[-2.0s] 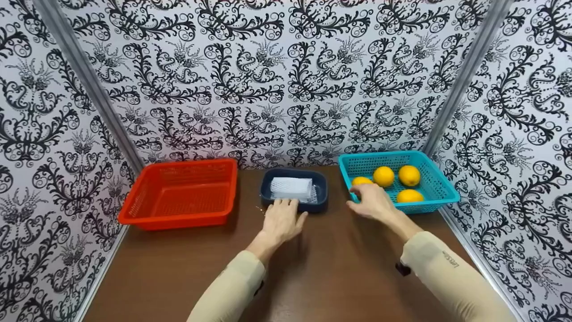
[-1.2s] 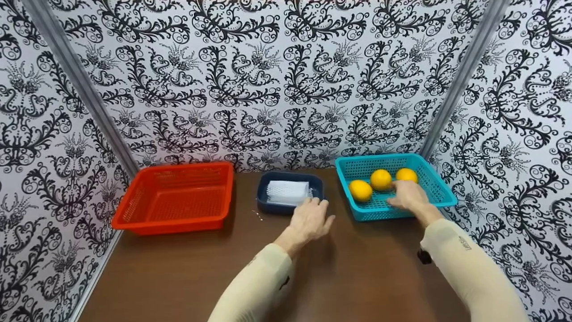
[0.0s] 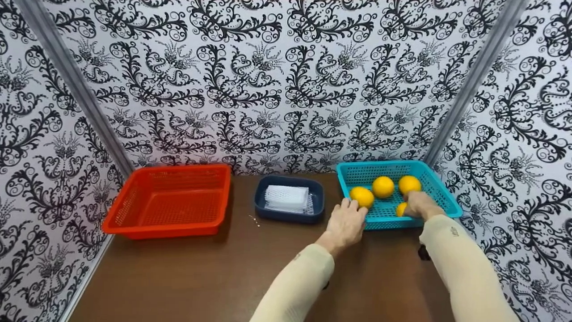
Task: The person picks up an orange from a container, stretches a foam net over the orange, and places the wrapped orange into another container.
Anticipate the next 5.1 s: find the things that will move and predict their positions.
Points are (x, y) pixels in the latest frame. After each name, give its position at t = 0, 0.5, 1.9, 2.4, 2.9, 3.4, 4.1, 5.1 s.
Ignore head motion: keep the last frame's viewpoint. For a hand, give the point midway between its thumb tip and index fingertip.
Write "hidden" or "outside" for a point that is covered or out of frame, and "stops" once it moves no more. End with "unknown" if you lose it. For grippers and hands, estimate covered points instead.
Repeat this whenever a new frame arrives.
orange: (404, 209) (403, 209) (391, 194) (364, 195) (334, 205) (310, 223) (294, 242) (291, 244)
left hand: (365, 220) (368, 220) (370, 212) (357, 202) (336, 208) (314, 226) (295, 245) (285, 246)
right hand: (407, 208) (405, 210) (390, 195) (363, 191) (333, 202) (310, 221) (294, 241) (292, 245)

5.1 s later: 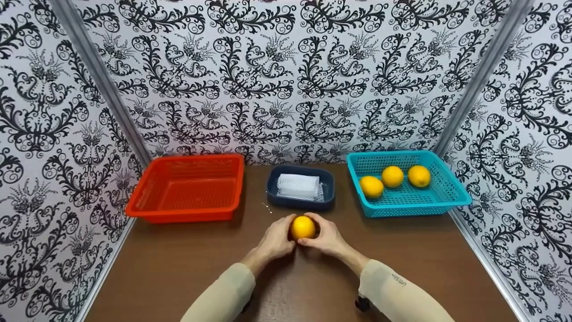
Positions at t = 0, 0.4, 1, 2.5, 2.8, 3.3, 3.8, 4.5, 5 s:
white foam net sleeve: (299, 182) (299, 182) (299, 182) (304, 181) (301, 176) (298, 184) (299, 200) (297, 211) (297, 213)
left hand: (297, 231) (292, 212) (289, 190) (292, 181) (290, 177) (289, 184) (293, 196) (294, 204) (296, 201)
right hand: (303, 229) (302, 230) (303, 231) (304, 230) (304, 230) (310, 219) (316, 202) stops

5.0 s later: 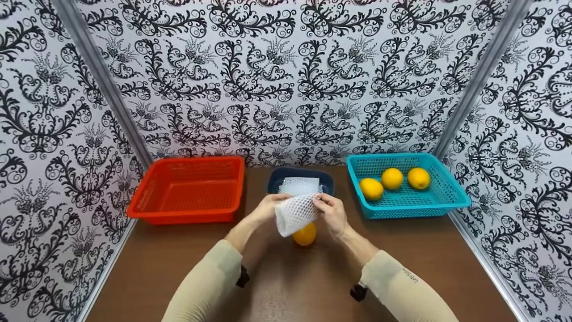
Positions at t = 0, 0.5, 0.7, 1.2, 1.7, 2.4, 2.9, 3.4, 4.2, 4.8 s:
orange: (304, 233) (304, 233) (304, 233) (304, 233) (304, 233) (304, 233) (305, 232) (305, 230) (302, 225) (303, 220)
white foam net sleeve: (297, 214) (298, 213) (305, 210) (307, 210) (305, 215) (306, 222) stops
left hand: (296, 202) (305, 203) (304, 204) (297, 206) (296, 212) (293, 221) (292, 225) (291, 224) (293, 221) (294, 221)
right hand: (313, 204) (312, 203) (311, 204) (310, 204) (313, 209) (316, 218) (319, 223) (319, 221) stops

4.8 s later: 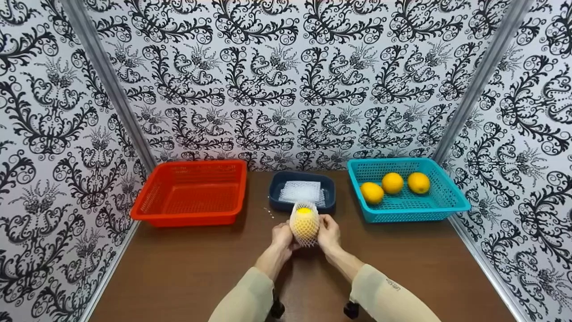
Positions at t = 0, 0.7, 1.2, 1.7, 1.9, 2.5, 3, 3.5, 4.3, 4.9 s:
orange: (305, 223) (300, 219) (303, 218) (306, 215) (306, 215) (301, 215) (296, 216) (280, 212) (228, 191) (187, 186)
white foam net sleeve: (305, 224) (300, 221) (303, 219) (307, 218) (307, 218) (301, 216) (297, 218) (282, 212) (233, 189) (193, 182)
left hand: (296, 224) (293, 223) (289, 220) (298, 216) (299, 218) (291, 214) (294, 215) (280, 212) (230, 195) (187, 193)
right hand: (319, 220) (307, 218) (305, 220) (310, 216) (309, 216) (310, 217) (304, 220) (293, 223) (258, 222) (234, 217)

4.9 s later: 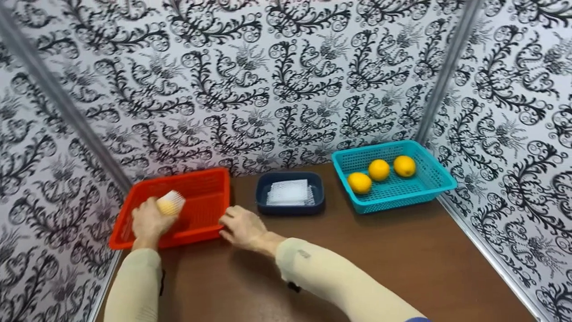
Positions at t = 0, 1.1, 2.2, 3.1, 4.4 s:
orange: (167, 206) (158, 218) hidden (155, 225) (155, 225)
white foam net sleeve: (170, 204) (161, 216) (155, 224) stops
left hand: (169, 212) (158, 221) (177, 212) (242, 210) (337, 214)
right hand: (222, 231) (218, 232) (229, 216) (299, 192) (365, 183)

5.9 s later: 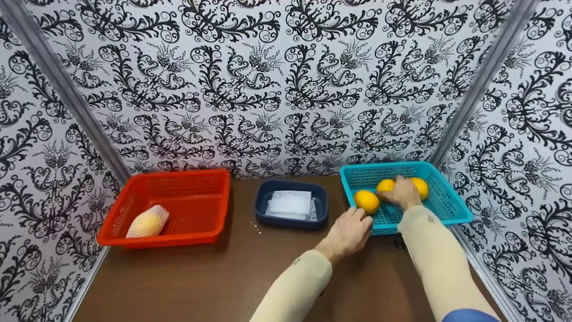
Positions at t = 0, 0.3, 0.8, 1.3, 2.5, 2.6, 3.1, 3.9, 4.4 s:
orange: (387, 189) (385, 188) (384, 188) (385, 186) (350, 216) (343, 221) (317, 242) (289, 264) (292, 261)
left hand: (371, 229) (373, 229) (373, 228) (371, 232) (346, 220) (341, 222) (319, 237) (292, 260) (293, 259)
right hand: (391, 187) (389, 187) (386, 187) (386, 185) (350, 206) (344, 210) (319, 229) (290, 258) (292, 257)

